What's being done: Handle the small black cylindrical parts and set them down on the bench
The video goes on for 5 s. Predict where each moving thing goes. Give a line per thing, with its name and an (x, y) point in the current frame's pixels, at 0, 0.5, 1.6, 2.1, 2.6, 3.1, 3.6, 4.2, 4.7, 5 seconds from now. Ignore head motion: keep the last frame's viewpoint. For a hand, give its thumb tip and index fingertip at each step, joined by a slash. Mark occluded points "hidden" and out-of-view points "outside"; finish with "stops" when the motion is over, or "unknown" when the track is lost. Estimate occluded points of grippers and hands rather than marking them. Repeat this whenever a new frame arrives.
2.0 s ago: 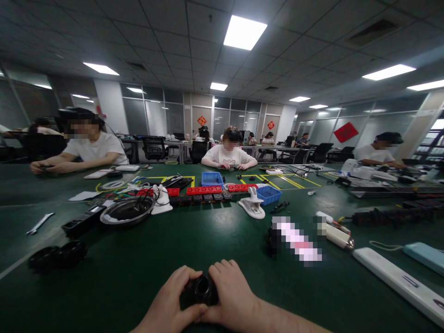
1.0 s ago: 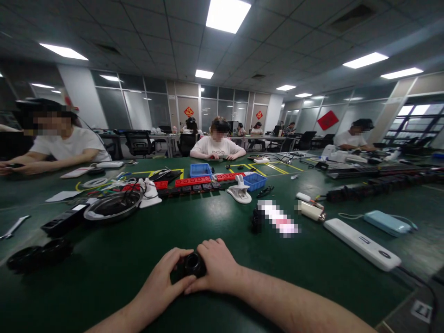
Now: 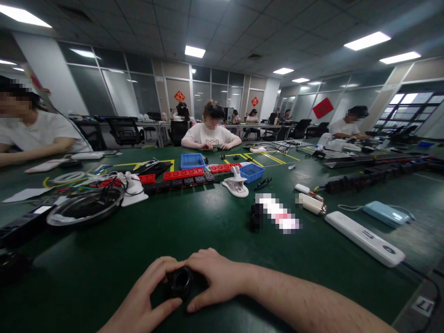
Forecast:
left hand: (179, 294)/(185, 267) (178, 298)/(182, 277) (181, 304)/(180, 265) (177, 300)/(186, 270) (180, 292)/(183, 268) (179, 306)/(185, 274) (177, 301)/(187, 266) (178, 308)/(187, 273) (182, 296)/(181, 272) (178, 297)/(185, 265)
right hand: (188, 314)/(178, 274) (175, 317)/(193, 277) (178, 329)/(185, 275) (189, 305)/(189, 279) (176, 324)/(184, 270) (182, 318)/(194, 283) (184, 316)/(185, 281) (185, 322)/(184, 279) (179, 305)/(191, 275) (186, 315)/(180, 272)

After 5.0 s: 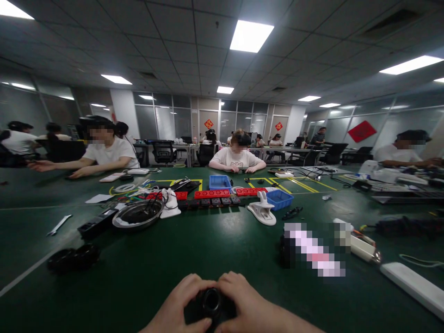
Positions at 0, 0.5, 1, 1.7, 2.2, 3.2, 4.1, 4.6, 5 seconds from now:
left hand: (209, 321)/(216, 288) (211, 319)/(211, 290) (205, 312)/(215, 283) (213, 312)/(215, 289) (206, 320)/(214, 293) (210, 325)/(214, 300) (206, 322)/(217, 290) (211, 320)/(214, 297) (212, 319)/(211, 281)
right hand: outside/(210, 294) outside/(220, 300) (221, 322)/(214, 300) outside/(216, 294) (219, 332)/(221, 304) outside/(222, 309) (223, 308)/(214, 276) outside/(219, 301) outside/(212, 286)

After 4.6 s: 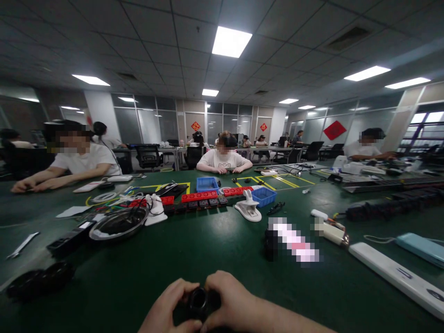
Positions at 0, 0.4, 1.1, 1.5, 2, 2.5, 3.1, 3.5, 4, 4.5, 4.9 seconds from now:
left hand: (198, 321)/(201, 298) (198, 320)/(197, 283) (197, 314)/(199, 290) (196, 320)/(204, 286) (197, 317)/(199, 291) (199, 320)/(204, 289) (196, 321)/(206, 287) (196, 321)/(196, 299) (194, 326)/(201, 293) (198, 325)/(203, 297) (196, 331)/(199, 302)
right hand: outside/(206, 301) outside/(199, 288) outside/(209, 301) (206, 330)/(202, 304) outside/(203, 293) outside/(207, 300) (212, 326)/(204, 310) outside/(209, 299) outside/(204, 309) outside/(200, 296) outside/(209, 309)

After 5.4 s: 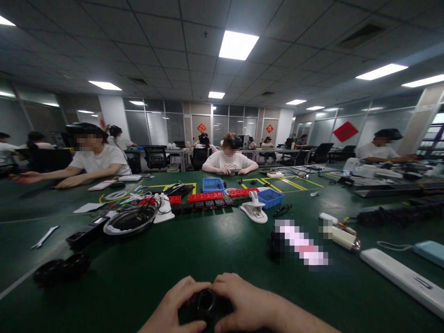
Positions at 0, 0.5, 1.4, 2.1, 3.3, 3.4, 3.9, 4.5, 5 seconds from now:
black cylindrical part: (205, 302) (206, 303) (204, 303) (204, 302) (206, 296) (207, 294) (206, 296) (205, 299) (188, 284)
flat black round piece: hidden hidden hidden hidden hidden hidden hidden (194, 308) (222, 273)
left hand: (201, 321)/(211, 286) (203, 326)/(208, 298) (201, 327)/(209, 291) (204, 329)/(210, 285) (196, 317)/(205, 282) (197, 315)/(206, 283) (203, 308)/(201, 292) (208, 318)/(204, 307) (195, 297)/(195, 279)
right hand: outside/(207, 300) outside/(217, 308) outside/(208, 297) outside/(210, 300) (216, 318)/(209, 298) (215, 316)/(210, 298) (202, 328)/(216, 300) (196, 328)/(198, 289) (219, 284)/(217, 260)

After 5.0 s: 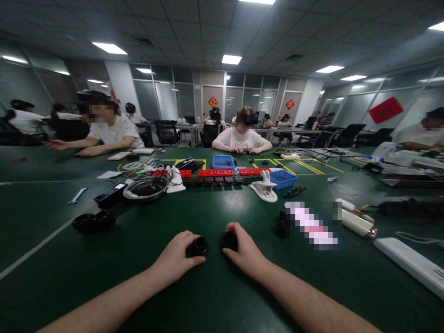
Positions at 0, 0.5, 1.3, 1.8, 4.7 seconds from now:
black cylindrical part: (198, 247) (88, 262) (61, 248) (73, 236) (73, 236)
left hand: (204, 258)/(204, 244) (98, 266)/(95, 256) (77, 249)/(64, 244) (121, 267)/(121, 246) (164, 281)/(174, 260)
right hand: (226, 250)/(226, 230) (225, 250)/(222, 232) (221, 248)/(225, 228) (223, 239)/(226, 232) (279, 211)/(285, 214)

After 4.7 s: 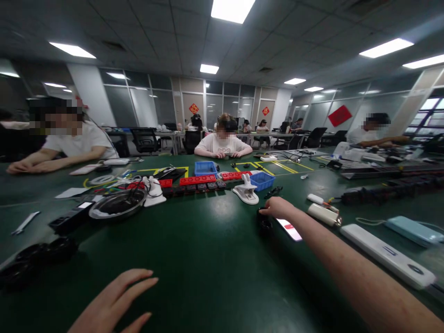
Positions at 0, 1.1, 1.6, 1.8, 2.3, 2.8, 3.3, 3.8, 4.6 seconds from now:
black cylindrical part: (264, 218) (193, 261) stops
left hand: (139, 310)/(152, 283) (200, 278)/(195, 257) (199, 275)/(200, 252) (200, 279)/(204, 252) (200, 274)/(196, 254) (196, 278)/(202, 254) (197, 277)/(196, 257) (199, 279)/(195, 259) (199, 275)/(195, 258)
right hand: (260, 213)/(266, 214) (198, 285)/(206, 264) (198, 290)/(199, 259) (204, 288)/(200, 265) (192, 283)/(203, 261) (201, 289)/(199, 265) (195, 293)/(198, 259) (197, 291)/(206, 263) (194, 287)/(203, 261)

